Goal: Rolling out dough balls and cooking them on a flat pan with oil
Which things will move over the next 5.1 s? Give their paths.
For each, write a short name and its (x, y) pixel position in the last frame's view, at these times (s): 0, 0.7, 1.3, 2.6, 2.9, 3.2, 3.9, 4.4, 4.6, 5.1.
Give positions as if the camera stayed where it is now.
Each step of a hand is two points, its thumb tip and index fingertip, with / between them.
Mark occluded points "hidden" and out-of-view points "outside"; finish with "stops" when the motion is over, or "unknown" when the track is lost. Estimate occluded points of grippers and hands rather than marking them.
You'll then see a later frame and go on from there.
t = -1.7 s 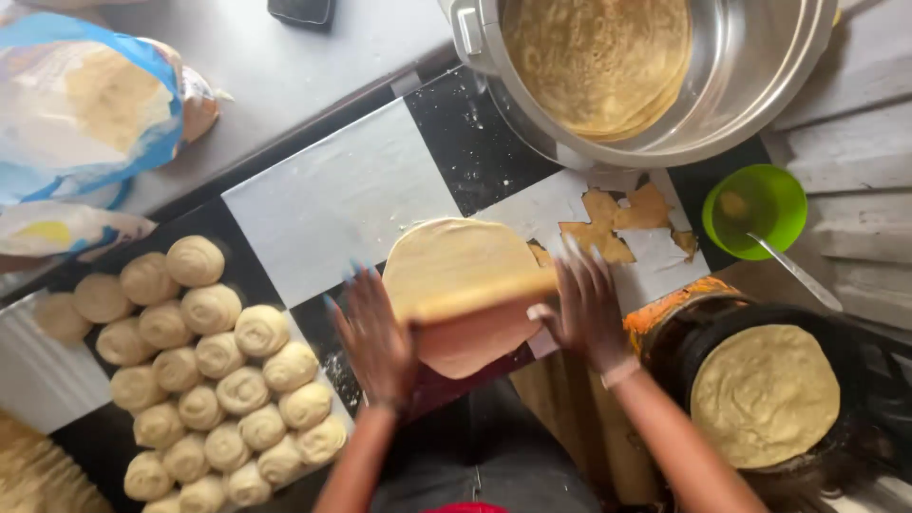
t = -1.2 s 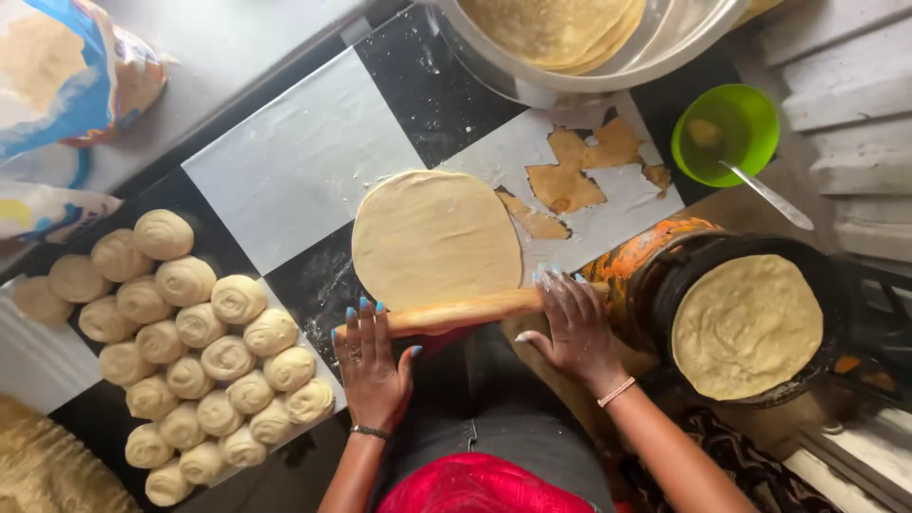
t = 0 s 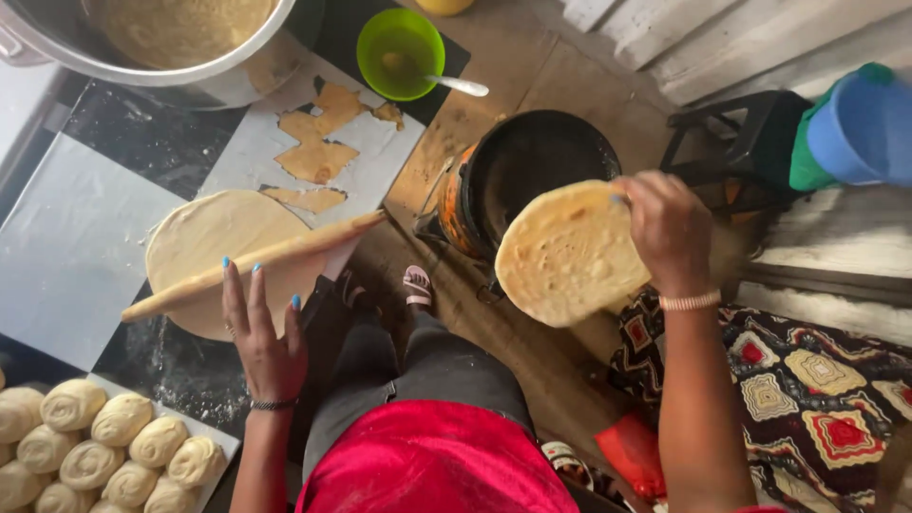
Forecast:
wooden rolling pin: (256, 265) (271, 256) (273, 254) (293, 185) (259, 209) (263, 303) (290, 307) (283, 321) (199, 249) (233, 265)
raw rolled dough disc: (228, 256) (228, 256) (252, 236) (241, 267) (227, 277) (238, 279) stops
pale blistered flatbread: (573, 252) (539, 198) stops
left hand: (292, 298)/(259, 268) (228, 341)/(205, 339) (248, 258)/(241, 254) (289, 320)/(224, 320) (292, 252)/(229, 240) (300, 359)/(239, 361) (266, 361)/(212, 350) (241, 375)/(187, 359) (118, 259)/(55, 247) (147, 274)/(96, 250)
right hand: (629, 190)/(614, 187) (360, 237)/(348, 204) (318, 322)/(332, 293) (358, 258)/(357, 232) (335, 270)/(334, 239) (319, 265)/(324, 262) (331, 282)/(313, 228) (329, 315)/(317, 257) (195, 199)/(181, 156) (261, 210)/(252, 177)

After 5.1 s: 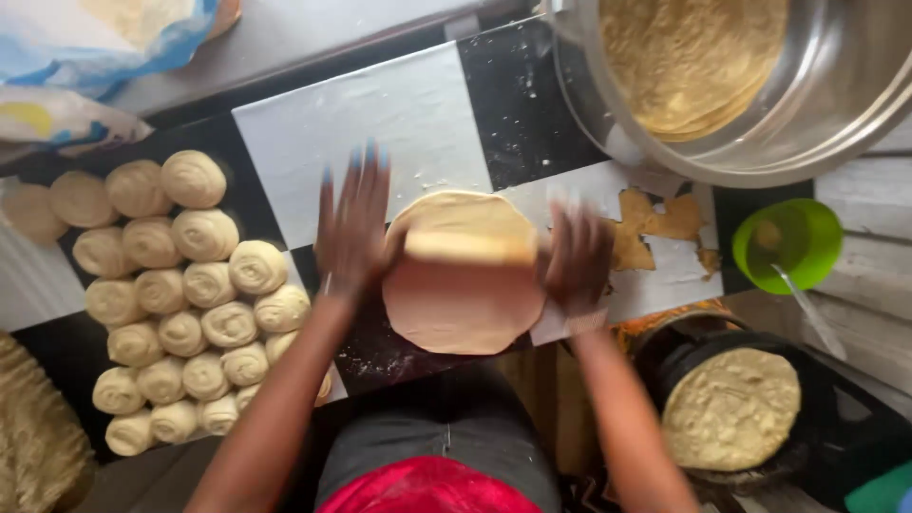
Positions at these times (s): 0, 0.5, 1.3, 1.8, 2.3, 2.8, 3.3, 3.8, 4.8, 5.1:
wooden rolling pin: (463, 248) (456, 299) (404, 227) (423, 251) (424, 265) (425, 296) stops
golden flatbread: (693, 60) (693, 60) (693, 60) (693, 60) (657, 24) (841, 16) (642, 466) (713, 399) (715, 404) (686, 402)
left hand: (415, 219)/(387, 157) (400, 323)/(368, 276) (372, 301)/(336, 279) (379, 330)/(370, 305) (352, 309)/(362, 285) (469, 222)/(457, 152) (628, 430)/(609, 407) (666, 375)/(660, 354) (700, 429)/(752, 395) (704, 414)/(701, 380)
right hand: (542, 239)/(555, 201) (515, 318)/(549, 270) (566, 337)/(590, 312) (779, 44)/(772, 66) (686, 47)/(750, 65) (788, 132)/(813, 123) (707, 494)/(706, 474) (707, 438)/(727, 440) (788, 470)/(808, 466) (768, 339)/(797, 322)

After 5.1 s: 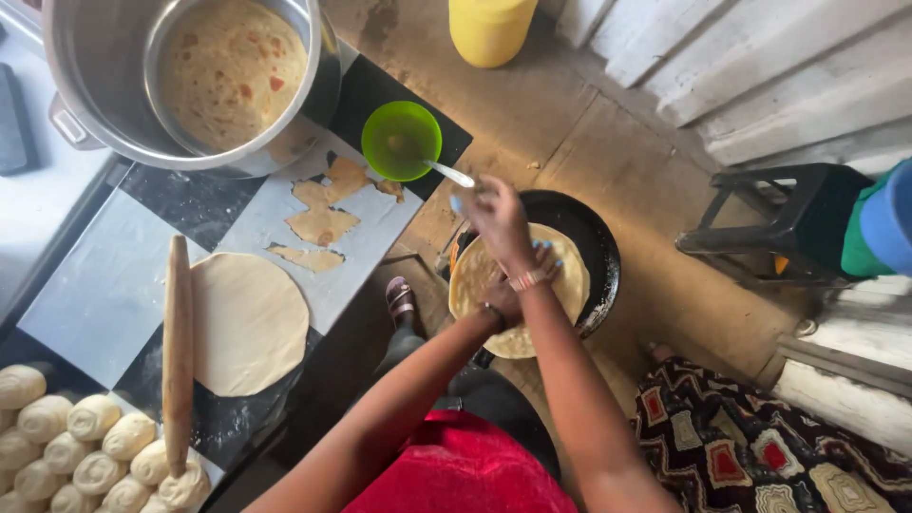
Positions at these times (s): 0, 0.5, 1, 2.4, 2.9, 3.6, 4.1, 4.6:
golden flatbread: (519, 291) (528, 276) (512, 283) (549, 264) (539, 259) (540, 263) (541, 266) (545, 270)
metal spoon: (446, 171) (458, 140) (566, 199) (641, 263) (633, 237) (496, 290) (638, 344) (669, 332)
left hand: (545, 289)/(531, 265) (526, 308)/(512, 260) (538, 331)/(539, 266) (566, 276)/(543, 204) (522, 298)/(569, 236) (424, 213)/(448, 211) (578, 270)/(549, 222) (542, 315)/(585, 251)
right hand: (457, 205)/(476, 178) (510, 127)/(479, 133) (627, 196)/(592, 195) (642, 274)/(632, 261) (641, 251)/(632, 239) (461, 325)/(471, 306) (629, 377)/(623, 356) (675, 371)/(666, 347)

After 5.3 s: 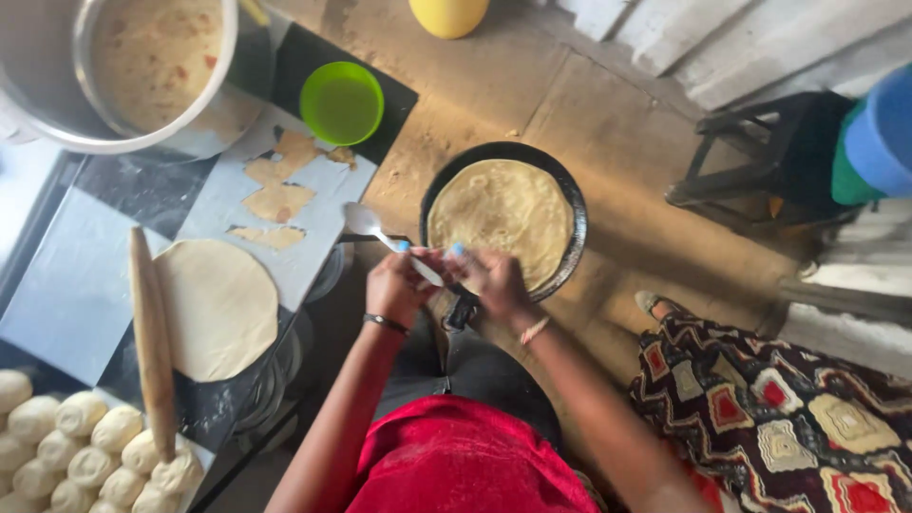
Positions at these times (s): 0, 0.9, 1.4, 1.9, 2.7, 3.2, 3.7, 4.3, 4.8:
pale blistered flatbread: hidden hidden hidden hidden (543, 213) hidden hidden (510, 197) hidden
golden flatbread: (500, 224) (495, 241) (486, 238) (492, 234) (509, 237) (519, 238) (525, 232) (513, 232) (502, 232)
metal spoon: (392, 242) (283, 239) (312, 240) (527, 231) (526, 262) (600, 303) (610, 275) (466, 244) (600, 311)
left hand: (410, 253)/(421, 250) (295, 270)/(311, 281) (315, 273)/(332, 283) (507, 249)/(499, 223) (472, 194)/(499, 202) (573, 242)/(547, 196) (542, 287)/(580, 233) (426, 166)/(465, 168) (546, 244)/(534, 193)
right hand: (450, 250)/(443, 261) (446, 234)/(475, 197) (437, 242)/(454, 193) (529, 263)/(510, 266) (528, 303)/(528, 289) (603, 334)/(592, 323) (596, 317)/(601, 309) (450, 279)/(467, 279) (588, 348)/(596, 325)

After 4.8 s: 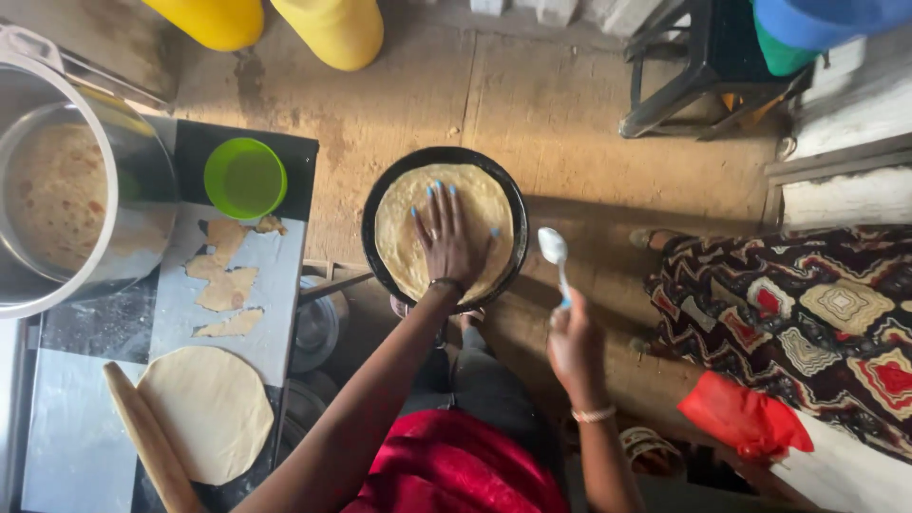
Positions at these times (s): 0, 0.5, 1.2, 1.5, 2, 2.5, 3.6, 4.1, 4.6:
pale blistered flatbread: hidden hidden hidden hidden (418, 178) (372, 213) stops
golden flatbread: (443, 232) (455, 236) (441, 225) (442, 228) (406, 223) (344, 241) (456, 229) (459, 241) (452, 237)
metal spoon: (560, 271) (585, 265) (536, 225) (510, 300) (463, 248) hidden hidden (553, 260) (519, 200)
left hand: (489, 227)/(456, 185) (491, 261)/(483, 195) (489, 261)/(484, 198) (465, 224)/(451, 200) (430, 194)/(442, 209) (301, 250)/(332, 233) (496, 252)/(500, 229) (442, 230)/(424, 218) (477, 228)/(448, 202)
right hand: (561, 310)/(562, 285) (592, 314)/(587, 297) (552, 266)/(551, 246) (514, 315)/(508, 303) (476, 288)/(473, 265) (500, 202)/(526, 219) (502, 288)/(493, 285) (573, 294)/(565, 288) (537, 241)/(532, 238)

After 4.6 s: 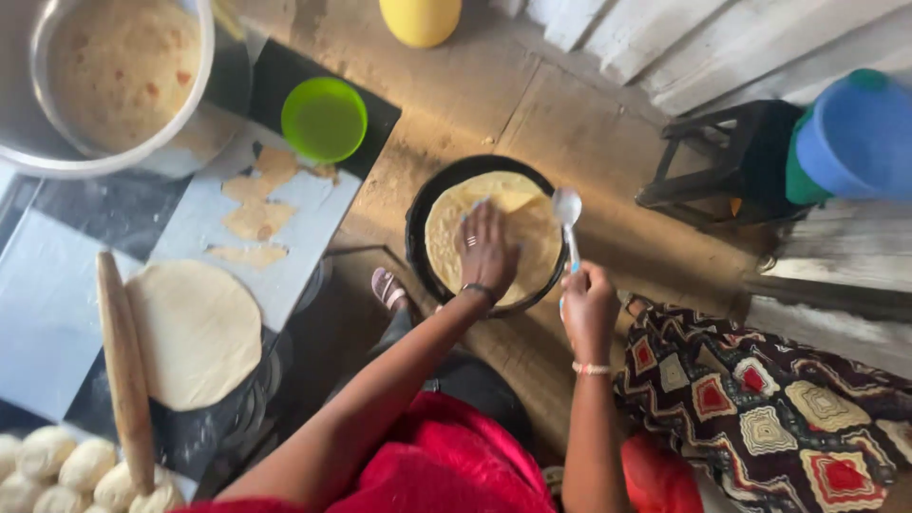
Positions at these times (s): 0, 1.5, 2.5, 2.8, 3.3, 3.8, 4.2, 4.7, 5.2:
golden flatbread: (493, 248) (494, 257) (485, 266) (476, 269) (505, 236) (500, 222) (504, 246) (485, 236) (496, 231)
metal spoon: (571, 237) (391, 134) (558, 177) (570, 231) (609, 253) (593, 228) (574, 197) (546, 194) (344, 252)
left hand: (518, 247)/(502, 214) (506, 259)/(488, 224) (504, 285)/(521, 256) (516, 279)/(470, 253) (505, 272)/(532, 243) (533, 256)/(510, 190) (522, 273)/(523, 210) (510, 259)/(520, 242) (364, 271)/(373, 282)
right hand: (577, 279)/(570, 274) (431, 118)/(417, 125) (592, 164)/(574, 174) (600, 216)/(582, 224) (633, 248)/(613, 248) (603, 226)/(584, 229) (599, 204)/(583, 200) (553, 217)/(539, 218) (459, 248)/(474, 203)

